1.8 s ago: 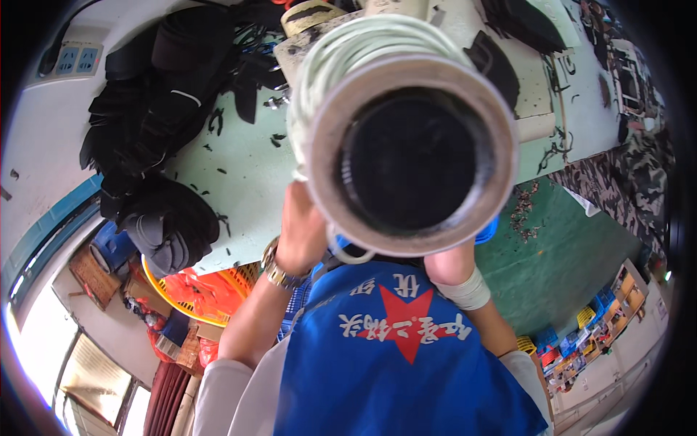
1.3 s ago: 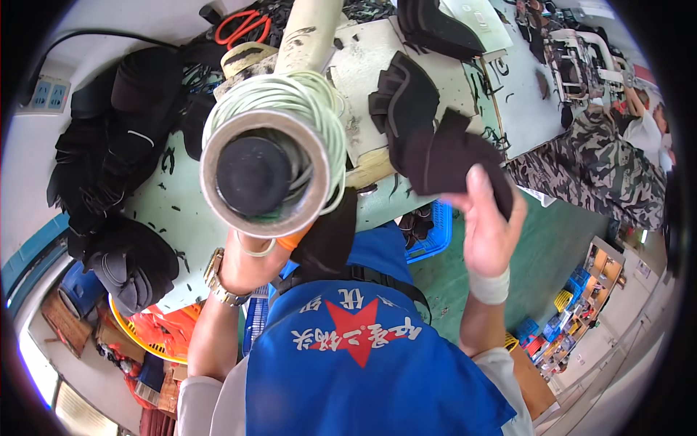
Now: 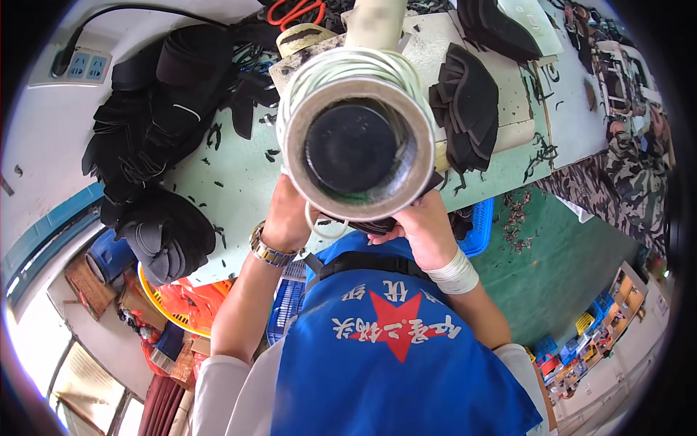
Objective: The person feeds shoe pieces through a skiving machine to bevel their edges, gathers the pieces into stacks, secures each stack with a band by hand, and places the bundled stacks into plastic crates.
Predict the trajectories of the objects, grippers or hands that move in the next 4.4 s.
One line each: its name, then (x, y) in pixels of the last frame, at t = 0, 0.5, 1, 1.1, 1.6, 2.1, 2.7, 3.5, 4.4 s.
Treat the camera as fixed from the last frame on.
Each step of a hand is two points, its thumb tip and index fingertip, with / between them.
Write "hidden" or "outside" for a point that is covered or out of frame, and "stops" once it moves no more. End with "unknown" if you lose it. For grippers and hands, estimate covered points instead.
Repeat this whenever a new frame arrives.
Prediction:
handful of curved black shoe pieces: (387, 221) hidden hidden hidden (391, 235) (363, 222) (356, 217) hidden (415, 220)
left hand: (336, 180)/(334, 155) (337, 187)/(336, 159) (333, 192)/(331, 153) (335, 195)/(335, 161) (361, 199)/(360, 191) (343, 181)/(350, 186) (348, 176)/(353, 183) (345, 216)/(339, 190) (377, 209)/(371, 195)
right hand: (380, 196)/(373, 190) (383, 188)/(377, 199) (387, 188)/(379, 196) (389, 191)/(380, 194) (416, 224)/(408, 216) (391, 204)/(386, 195) (395, 195)/(391, 182) (494, 182)/(498, 159) (395, 241)/(394, 222)

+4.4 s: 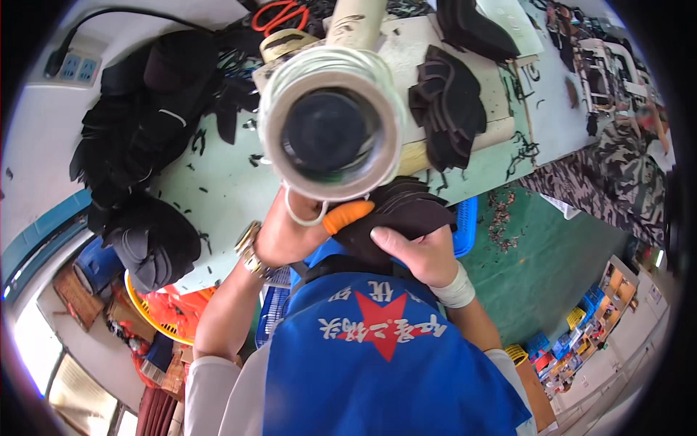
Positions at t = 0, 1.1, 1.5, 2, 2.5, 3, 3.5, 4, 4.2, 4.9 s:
handful of curved black shoe pieces: (394, 218) hidden hidden hidden (358, 240) (390, 255) (391, 257) (377, 218) (377, 214) (355, 204)
left hand: (357, 210)/(350, 196) (304, 183)/(310, 156) (312, 178)/(309, 155) (322, 188)/(316, 161) (338, 231)/(335, 226) (370, 248)/(373, 240) (354, 236)/(361, 228) (340, 199)/(341, 186) (327, 203)/(334, 189) (317, 195)/(324, 189)
right hand: (376, 240)/(374, 221) (365, 181)/(374, 205) (362, 183)/(377, 217) (376, 179)/(371, 202) (505, 141)/(513, 117) (404, 267)/(383, 247) (428, 318)/(371, 248) (380, 226)/(372, 216) (378, 221)/(371, 211) (359, 195)/(355, 195)

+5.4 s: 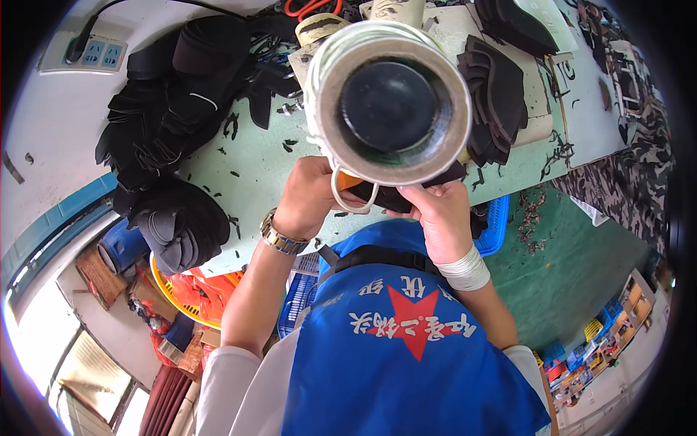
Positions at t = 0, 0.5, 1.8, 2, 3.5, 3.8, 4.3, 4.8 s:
fanned stack of black shoe pieces: (493, 98) (493, 98) (493, 98) (493, 98) (522, 79) (529, 100) (519, 93) (488, 137)
neat stack of black shoe pieces: (515, 25) (515, 25) (515, 25) (515, 25) (515, 25) (515, 25) (515, 25) (492, 107)
handful of curved black shoe pieces: (394, 195) (418, 194) (480, 179) (546, 158) hidden hidden hidden hidden
left hand: (361, 172)/(363, 170) (359, 171)/(367, 177) (375, 189)/(383, 199) (416, 216)/(422, 220) (522, 115)/(491, 81) (490, 122)/(483, 59) (482, 100)/(470, 60) (488, 167)/(476, 129)
right hand: (402, 185)/(395, 179) (410, 180)/(402, 186) (464, 199)/(469, 175) (536, 158)/(550, 132) (555, 96)/(551, 66) (560, 95)/(519, 52) (540, 88)/(517, 36) (504, 145)/(507, 74)

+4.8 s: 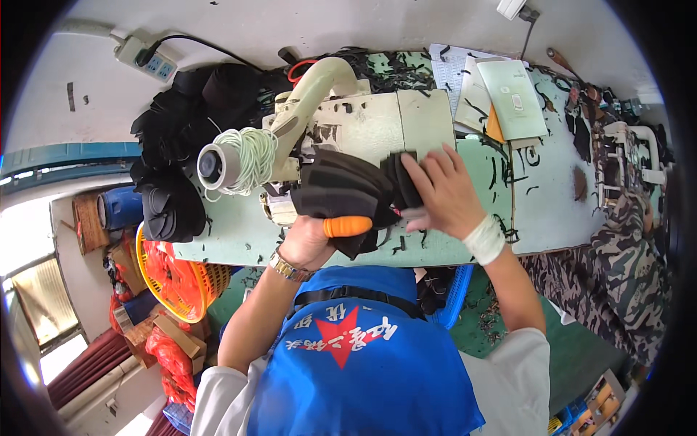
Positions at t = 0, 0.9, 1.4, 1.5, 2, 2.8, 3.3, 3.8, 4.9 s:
fanned stack of black shoe pieces: (342, 194) (212, 276) (242, 330) (249, 349) (268, 408) (297, 417) (300, 346) hidden hidden
white elastic band: hidden hidden (291, 369) (292, 382) (309, 352) (307, 394) (317, 325) hidden hidden
left hand: (350, 218)/(353, 191) (220, 244)/(248, 213) (285, 365)/(288, 363) (285, 376)/(288, 377) (262, 342)/(265, 325) (294, 407)/(329, 376) (303, 346)/(317, 312) (179, 223)/(186, 221) (195, 235)/(213, 238)
right hand: (415, 215)/(412, 152) (240, 274)/(257, 239) (281, 318)/(309, 286) (291, 339)/(316, 303) (345, 396)/(282, 362) (330, 353)/(334, 346) (338, 339)/(353, 354) (415, 327)/(423, 326) (200, 254)/(211, 241)

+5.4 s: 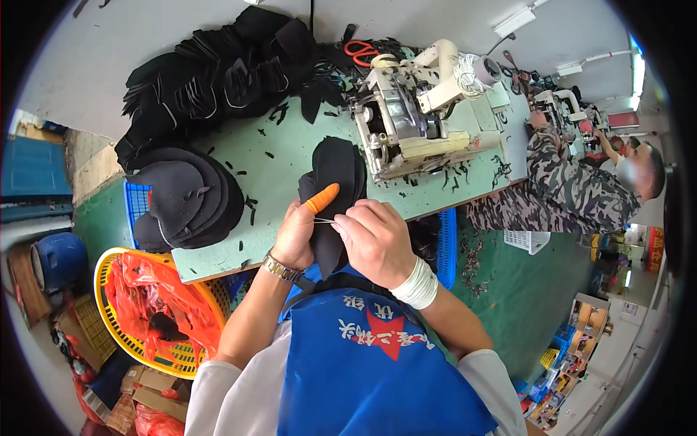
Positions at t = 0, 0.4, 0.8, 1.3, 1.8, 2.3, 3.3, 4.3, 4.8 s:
stack of U-shaped black shoe uppers: (333, 196) (325, 200) (293, 185) (294, 198) (297, 200) (298, 198) (327, 189) (450, 204) (430, 215)
white elastic band: (326, 221) (318, 268) (389, 287) (391, 252) (340, 244) (338, 241) hidden hidden hidden
left hand: (316, 200)/(335, 185) (307, 179)/(330, 175) (248, 180)/(311, 173) (272, 237)/(273, 235) (304, 246)/(311, 245) (263, 227)/(267, 216) (332, 189)/(331, 169) (513, 247)/(508, 164) (475, 172)/(480, 156)
right hand: (343, 226)/(345, 220) (324, 281)/(333, 300) (407, 268)/(392, 268) (391, 235)/(391, 238) (298, 246)/(298, 205) (310, 224)/(300, 209) (375, 217)/(373, 189) (515, 233)/(520, 197) (472, 197)/(461, 177)

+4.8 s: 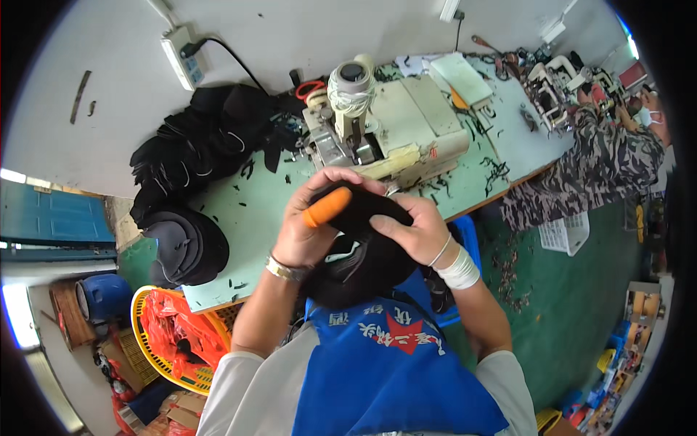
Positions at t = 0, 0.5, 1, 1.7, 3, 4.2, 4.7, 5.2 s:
stack of U-shaped black shoe uppers: (357, 245) (362, 228) (356, 228) (355, 225) (361, 227) (391, 204) (424, 210) (405, 236)
left hand: (350, 198)/(360, 176) (343, 182)/(351, 186) (345, 180)/(348, 182) (341, 179)/(345, 186) (345, 174)/(353, 185) (339, 174)/(346, 179) (409, 225)/(415, 202) (412, 250)/(419, 230)
right hand: (375, 222)/(372, 201) (360, 201)/(356, 202) (365, 186)/(362, 188) (373, 189)/(369, 181) (387, 192)/(384, 181) (400, 185)/(397, 174) (471, 233)/(463, 210) (423, 223)/(418, 230)

